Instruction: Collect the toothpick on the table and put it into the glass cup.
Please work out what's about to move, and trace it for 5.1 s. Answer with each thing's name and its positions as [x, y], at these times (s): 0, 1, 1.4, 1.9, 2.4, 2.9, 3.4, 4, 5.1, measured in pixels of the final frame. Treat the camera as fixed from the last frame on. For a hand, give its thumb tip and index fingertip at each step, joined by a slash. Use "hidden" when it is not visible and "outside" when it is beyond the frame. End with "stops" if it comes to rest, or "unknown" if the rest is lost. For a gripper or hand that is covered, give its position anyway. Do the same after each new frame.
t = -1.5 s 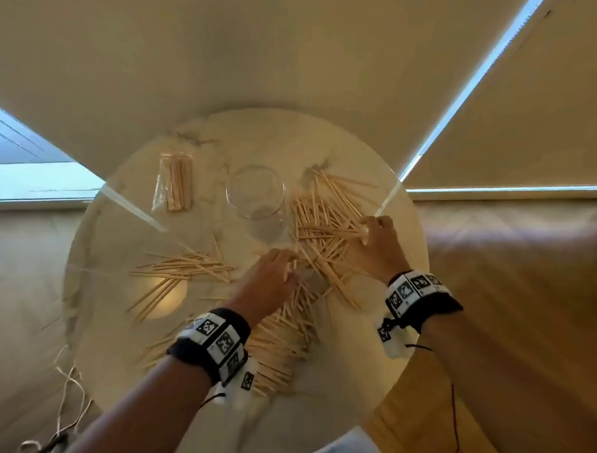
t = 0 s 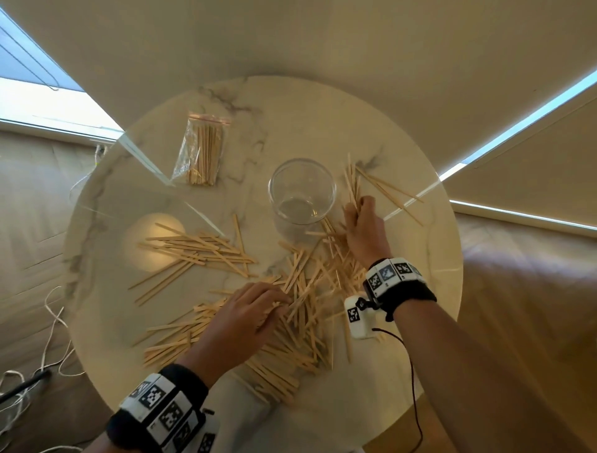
bunch of wooden sticks: [355, 213] [362, 204] [379, 203] [384, 213] [327, 264] [273, 307] [265, 318] [257, 306] [286, 288]
left hand: [282, 311]/[289, 300] [381, 195]/[378, 171] [386, 205]/[387, 166] [362, 265]/[340, 235] [292, 302]/[297, 292] [282, 299]/[294, 270] [266, 244]/[272, 222] [238, 224]/[242, 214] [191, 295]/[225, 273]
right hand: [351, 204]/[354, 210] [391, 191]/[350, 208] [415, 185]/[369, 212] [458, 193]/[399, 201] [389, 253]/[328, 254] [288, 275]/[253, 290] [244, 286]/[247, 317] [215, 303]/[227, 315] [291, 261]/[288, 285]

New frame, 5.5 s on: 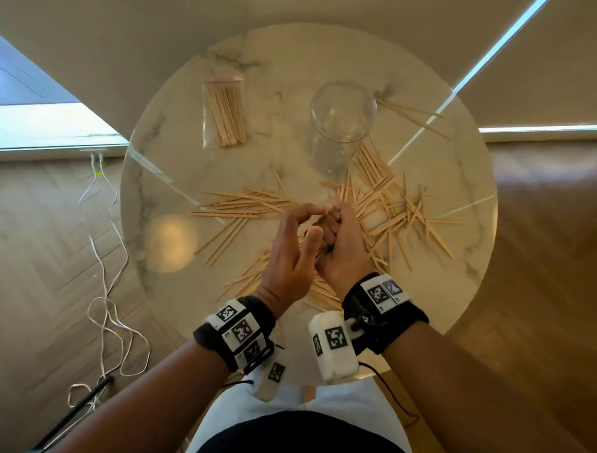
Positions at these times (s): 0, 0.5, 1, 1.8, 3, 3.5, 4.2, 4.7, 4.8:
bunch of wooden sticks: [343, 224] [331, 255] [385, 177] [345, 87] [341, 123] stops
bunch of wooden sticks: hidden hidden hidden hidden [378, 209] [360, 206] [377, 186] [411, 182] [415, 182]
left hand: [315, 222]/[318, 209] [337, 179]/[349, 179] [309, 170]/[324, 159] [358, 150]/[311, 92] [361, 206]/[359, 195] [316, 252]/[317, 242] [270, 283]/[278, 277] [293, 251]/[300, 246] [294, 241]/[302, 237]
right hand: [334, 199]/[340, 221] [306, 239]/[321, 256] [371, 141]/[382, 165] [331, 61]/[339, 83] [378, 201]/[392, 187] [352, 217]/[369, 196] [370, 192]/[378, 191] [399, 165]/[391, 175] [406, 165]/[396, 170]

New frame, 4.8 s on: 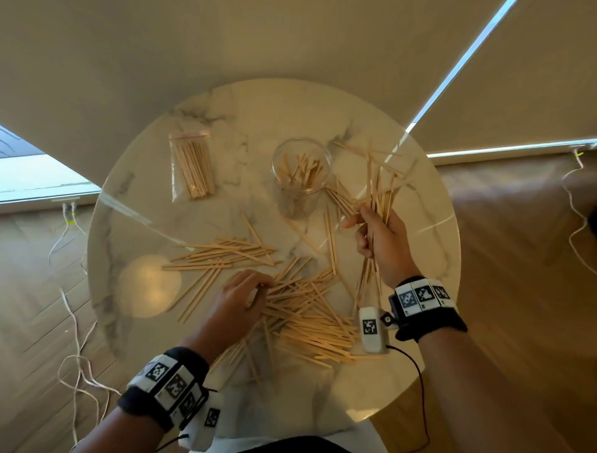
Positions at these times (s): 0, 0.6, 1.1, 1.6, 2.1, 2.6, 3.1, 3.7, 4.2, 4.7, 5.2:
bunch of wooden sticks: [375, 224] [387, 225] [396, 224] [307, 265] [282, 262] [280, 252] [279, 242] [260, 236] [298, 262] [325, 278] [321, 272]
left hand: [266, 291]/[274, 285] [420, 172]/[383, 124] [396, 146]/[400, 143] [254, 234]/[255, 226] [234, 199]/[238, 197] [234, 200]/[233, 189] [264, 263]/[263, 255] [215, 295]/[229, 298] [249, 296]/[255, 292] [280, 294]/[281, 288] [268, 265]/[282, 271]
right hand: [365, 209]/[356, 214] [367, 219]/[368, 230] [368, 220]/[371, 226] [294, 279]/[301, 275] [269, 285]/[262, 266] [261, 252]/[263, 253] [257, 221]/[259, 240] [248, 214]/[251, 239] [287, 246]/[283, 265] [321, 258]/[307, 273] [328, 245]/[321, 258]

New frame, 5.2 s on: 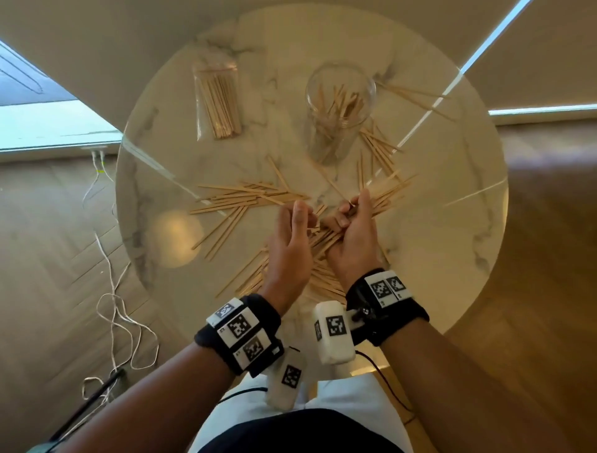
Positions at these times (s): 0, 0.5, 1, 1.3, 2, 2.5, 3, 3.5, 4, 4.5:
bunch of wooden sticks: [353, 217] [359, 214] [323, 249] [317, 248] [343, 204] [441, 34] [343, 78] [328, 103] hidden hidden
left hand: [297, 203]/[311, 213] [302, 209]/[311, 211] [318, 171]/[334, 182] [313, 169]/[332, 182] [294, 200]/[306, 193] [328, 150]/[297, 97] [346, 138]/[324, 78] [348, 140]/[317, 85] [331, 186]/[320, 168] [360, 189]/[358, 177]
right hand: [362, 190]/[354, 203] [353, 187]/[356, 211] [292, 244]/[306, 264] [285, 226]/[291, 237] [336, 175]/[340, 196] [404, 2]/[419, 51] [334, 72]/[331, 65] [327, 98]/[309, 105] [403, 94]/[416, 83] [376, 164]/[378, 157]

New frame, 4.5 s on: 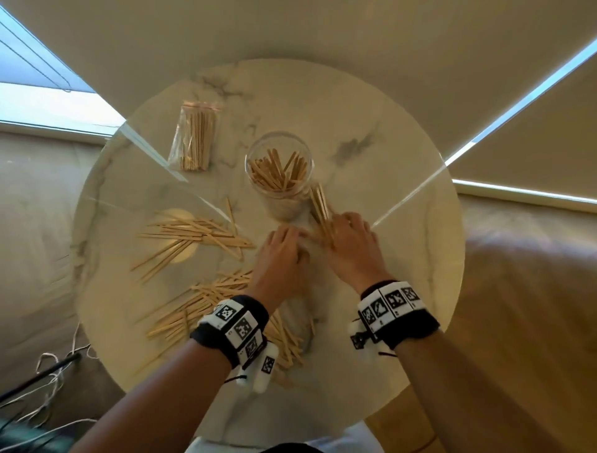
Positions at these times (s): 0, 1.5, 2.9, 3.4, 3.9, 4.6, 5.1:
small bunch of wooden sticks: [326, 224] [324, 239] [342, 247] [359, 234] [327, 240] [330, 272] [296, 292]
left hand: [302, 252]/[306, 239] [237, 290]/[248, 282] [260, 315]/[267, 293] [254, 304]/[261, 291] [222, 320]/[231, 310] [205, 315]/[216, 306] [234, 296]/[254, 271]
right hand: [318, 232]/[330, 223] [323, 236]/[340, 236] [335, 241]/[340, 252] [353, 225]/[350, 238] [323, 238]/[329, 248] [327, 277]/[335, 280] [319, 256]/[304, 271]

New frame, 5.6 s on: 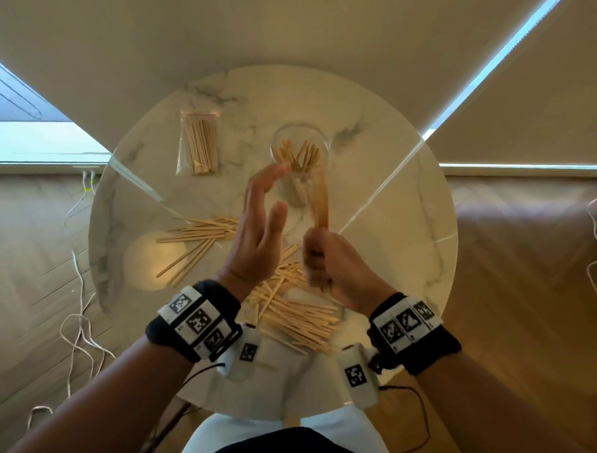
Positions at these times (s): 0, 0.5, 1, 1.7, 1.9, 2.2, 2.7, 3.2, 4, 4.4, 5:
small bunch of wooden sticks: [320, 229] [304, 199] [350, 84] [289, 145] [292, 149] [291, 156] [292, 161] hidden hidden hidden hidden
pile of wooden sticks: [291, 308] [291, 308] [291, 308] [291, 308] [291, 308] [291, 308] [291, 308] [275, 298] [295, 272] [291, 271] [286, 265]
left hand: [284, 195]/[286, 171] [292, 131]/[286, 108] [289, 185]/[273, 134] [293, 188]/[273, 139] [293, 188]/[275, 139] [292, 188]/[276, 140] [289, 187]/[276, 139] [239, 272]/[232, 239] [258, 283]/[257, 263] [268, 255]/[269, 233] [261, 245]/[265, 238]
right hand: [305, 236]/[319, 249] [289, 211]/[297, 217] [326, 46]/[341, 89] [286, 160]/[287, 148] [301, 152]/[302, 146] [290, 150]/[290, 142] [288, 153]/[279, 155] [296, 319]/[295, 294] [314, 303]/[334, 279] [317, 307]/[334, 297] [280, 262]/[320, 260]

